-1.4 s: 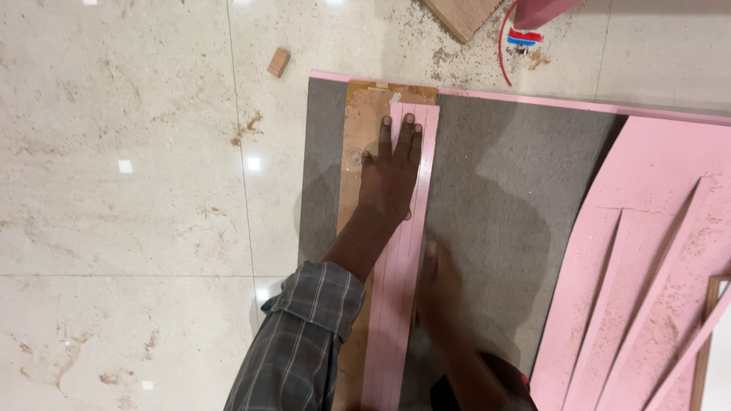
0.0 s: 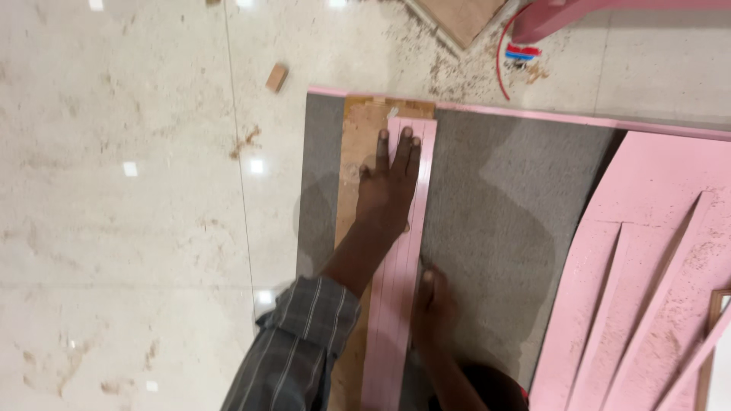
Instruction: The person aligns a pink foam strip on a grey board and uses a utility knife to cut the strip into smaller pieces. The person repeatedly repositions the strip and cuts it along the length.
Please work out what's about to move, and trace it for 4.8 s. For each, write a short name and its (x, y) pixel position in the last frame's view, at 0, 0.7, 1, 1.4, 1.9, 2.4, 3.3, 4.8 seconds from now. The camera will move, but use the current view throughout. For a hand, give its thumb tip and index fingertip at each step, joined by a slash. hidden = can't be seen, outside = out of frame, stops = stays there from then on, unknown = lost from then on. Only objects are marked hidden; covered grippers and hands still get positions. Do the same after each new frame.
slim grey metal cutting tool: (419, 297) (424, 250) (434, 173) (434, 172) (439, 132) (433, 206) (426, 264) (443, 104)
left hand: (403, 225)/(415, 139) (402, 226)/(414, 141) (399, 225)/(414, 138) (402, 223)/(416, 140) (403, 218)/(417, 133) (407, 196)/(419, 136) (403, 214)/(419, 135) (403, 225)/(415, 137)
right hand: (431, 269)/(433, 260) (439, 214)/(440, 205) (451, 140)/(447, 139) (449, 138)/(449, 137) (456, 95)/(453, 96) (450, 160)/(447, 159) (438, 227)/(437, 220) (462, 66)/(461, 69)

